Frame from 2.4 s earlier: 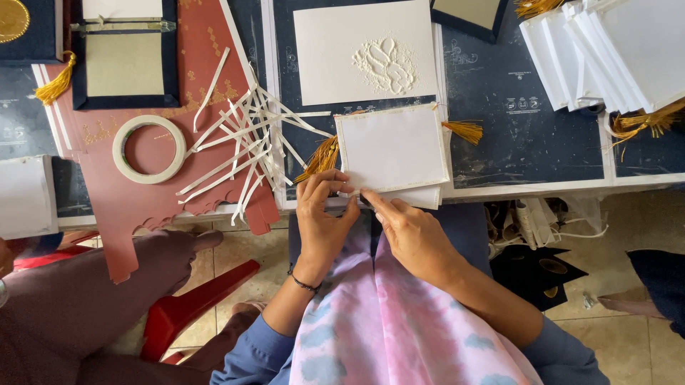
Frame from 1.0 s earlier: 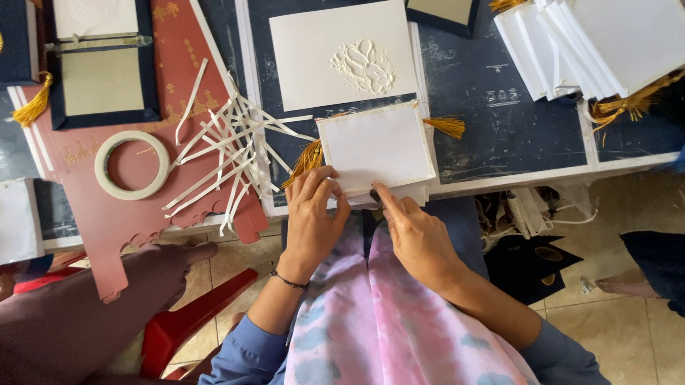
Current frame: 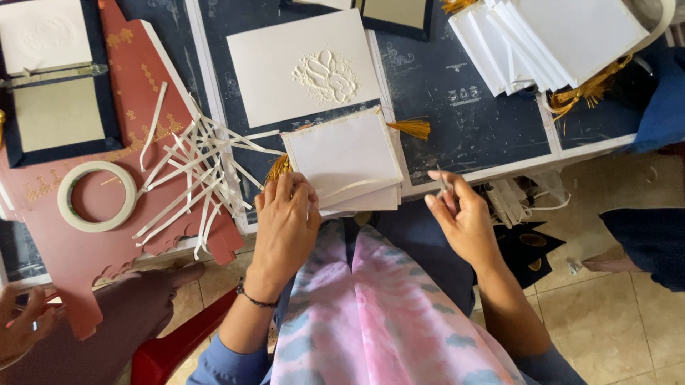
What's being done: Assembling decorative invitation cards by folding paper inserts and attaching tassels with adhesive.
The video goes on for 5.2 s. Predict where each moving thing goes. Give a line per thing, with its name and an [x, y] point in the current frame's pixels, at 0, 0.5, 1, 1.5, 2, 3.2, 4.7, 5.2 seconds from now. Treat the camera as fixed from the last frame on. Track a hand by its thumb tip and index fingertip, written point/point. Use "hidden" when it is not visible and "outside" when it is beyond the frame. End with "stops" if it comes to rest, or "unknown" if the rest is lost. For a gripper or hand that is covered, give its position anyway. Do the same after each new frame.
pink utility knife: [447, 194] [426, 179] [428, 174] [430, 171] hidden [434, 169] [318, 204] [350, 177]
white tape backing strip: [353, 187] [385, 183] [397, 177] [393, 175] hidden [383, 185] [289, 223] [164, 232]
left hand: [313, 210]/[309, 210] [367, 200]/[361, 190] [400, 182]/[391, 174] [392, 169]/[385, 173] [397, 180]/[397, 181] [383, 170]/[379, 171] [264, 241]/[262, 246] [103, 210]/[75, 203]
right hand: [429, 199]/[431, 176] [406, 182]/[399, 175] [405, 182]/[401, 175] [405, 182]/[403, 176] [438, 162]/[429, 162] [423, 176]/[418, 170] [343, 199]/[340, 201] [357, 180]/[352, 177]

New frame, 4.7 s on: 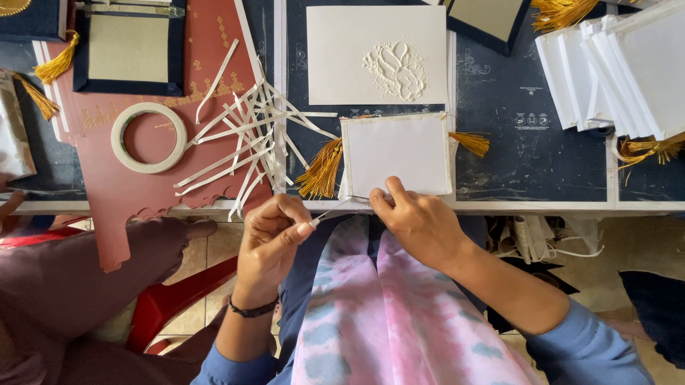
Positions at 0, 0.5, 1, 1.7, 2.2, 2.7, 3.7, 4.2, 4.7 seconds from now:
pink utility knife: [375, 200] [422, 181] [512, 159] [539, 166] stops
white tape backing strip: [330, 210] [210, 190] [196, 132] stops
left hand: [313, 224]/[308, 228] [171, 158]/[149, 145] [333, 175]/[318, 132] [370, 213]/[351, 155] [371, 210]/[350, 155] [369, 206]/[351, 152] [363, 205]/[355, 161] stops
right hand: [389, 199]/[385, 200] [413, 184]/[407, 179] [505, 163]/[514, 138] [388, 91]/[405, 58] [367, 99]/[377, 71] [451, 122]/[426, 123] [395, 228]/[365, 198] [410, 233]/[394, 195] [445, 204]/[453, 162]

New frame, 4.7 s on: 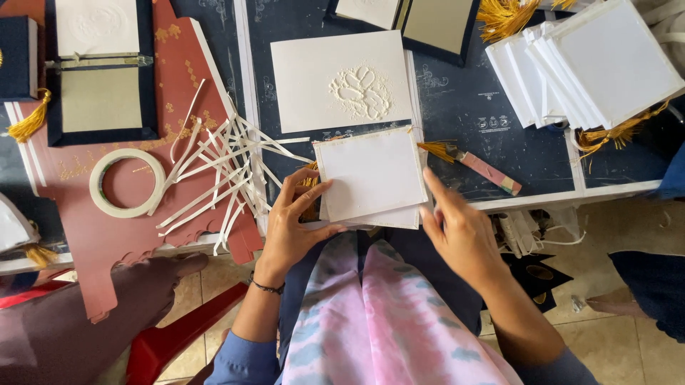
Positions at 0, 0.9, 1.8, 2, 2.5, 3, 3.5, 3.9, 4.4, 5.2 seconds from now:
white card with gold tassel: [370, 174] [370, 174] [370, 174] [370, 174] [370, 174] [370, 174] [370, 174] [378, 177] [497, 123] [630, 63]
right hand: [422, 213]/[424, 172] [441, 131]/[422, 113] [443, 222]/[424, 197] [442, 221]/[424, 194] [444, 226]/[426, 195] [376, 233]/[331, 216] [449, 206]/[444, 181] [429, 174]/[427, 173] [547, 157]/[542, 172] [522, 151]/[527, 146]

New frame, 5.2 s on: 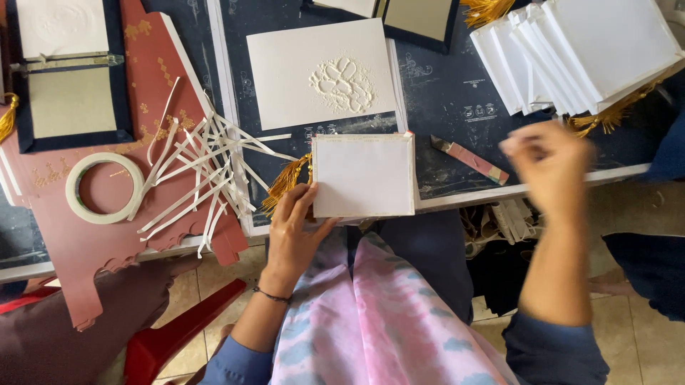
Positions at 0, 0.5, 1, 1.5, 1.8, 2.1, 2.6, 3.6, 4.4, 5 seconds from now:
white card with gold tassel: [364, 175] [373, 164] stops
pink utility knife: [471, 160] [476, 168] [352, 222] [453, 208] [459, 193] [446, 191] [446, 184] [447, 184] [456, 188] [460, 200]
left hand: [332, 214]/[315, 186] [331, 210]/[328, 189] [326, 209]/[330, 205] [344, 211]/[335, 209] [360, 216]/[357, 213] [367, 211]/[363, 207] [414, 203]/[414, 193] [414, 201]/[414, 194] [420, 202]/[414, 203] [419, 200]/[414, 203]
right hand: [505, 141]/[510, 136] [468, 167]/[470, 153] [355, 229]/[340, 208] [446, 209]/[437, 190] [447, 193]/[440, 187] [436, 190]/[440, 189] [435, 184]/[432, 184] [435, 187]/[439, 189] [421, 196]/[427, 191] [425, 209]/[430, 198]

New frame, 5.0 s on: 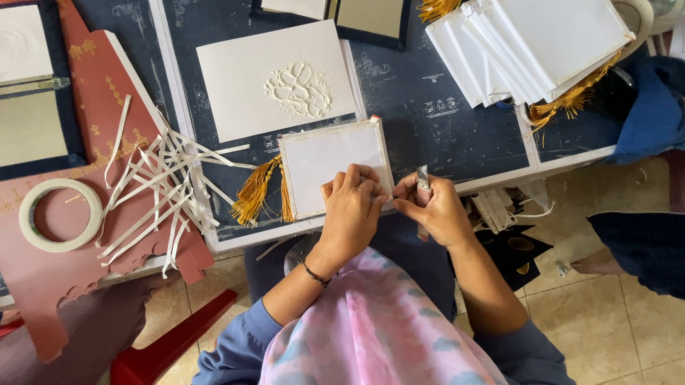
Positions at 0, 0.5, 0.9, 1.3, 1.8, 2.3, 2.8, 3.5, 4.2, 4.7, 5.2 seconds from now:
pink utility knife: [424, 198] [412, 210] [408, 212] [408, 213] [410, 211] [381, 202] [386, 208] [347, 213] [343, 216] [345, 224] [364, 210]
white tape backing strip: hidden hidden hidden hidden [343, 208] [347, 212] [351, 215] [317, 216] [308, 218] [308, 223] [320, 215]
left hand: [384, 201]/[379, 204] [384, 200]/[377, 202] [388, 205]/[377, 205] [386, 212]/[378, 204] [303, 223]/[300, 204] [344, 213]/[337, 197] [340, 223]/[332, 203] [329, 219]/[323, 208] [322, 216]/[321, 204] [322, 214]/[321, 204] [301, 222]/[302, 217]
right hand: [389, 210]/[393, 198] [382, 210]/[394, 202] [386, 202]/[392, 199] [386, 204]/[391, 199] [385, 208]/[380, 191] [367, 207]/[369, 206] [362, 217]/[366, 220] [334, 215]/[339, 212] [323, 217]/[325, 219] [322, 229]/[324, 235] [342, 224]/[344, 201]

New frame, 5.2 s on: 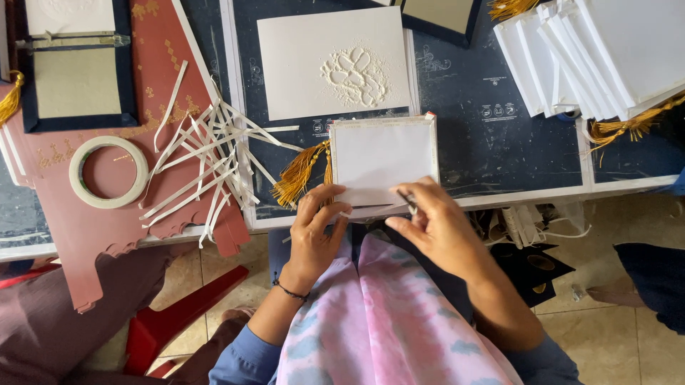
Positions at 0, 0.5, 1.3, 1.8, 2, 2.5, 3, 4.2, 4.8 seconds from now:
pink utility knife: [414, 209] [426, 179] [455, 186] [372, 196] [360, 201] [360, 203] [356, 205] hidden [360, 206]
white tape backing strip: [367, 207] [379, 201] [384, 196] [359, 209] [352, 208] hidden hidden [350, 209] hidden
left hand: [345, 211]/[348, 207] [340, 203]/[339, 201] [338, 206]/[335, 205] [333, 211]/[337, 212] [330, 212]/[335, 212] [333, 203]/[334, 205] [336, 205]/[335, 207] [342, 201]/[337, 209] [340, 204]/[342, 207]
right hand: [390, 220]/[395, 197] [418, 185]/[420, 174] [453, 192]/[442, 187] [378, 196]/[363, 186] [369, 204]/[357, 197] [377, 203]/[361, 198] [378, 203]/[366, 206] stops

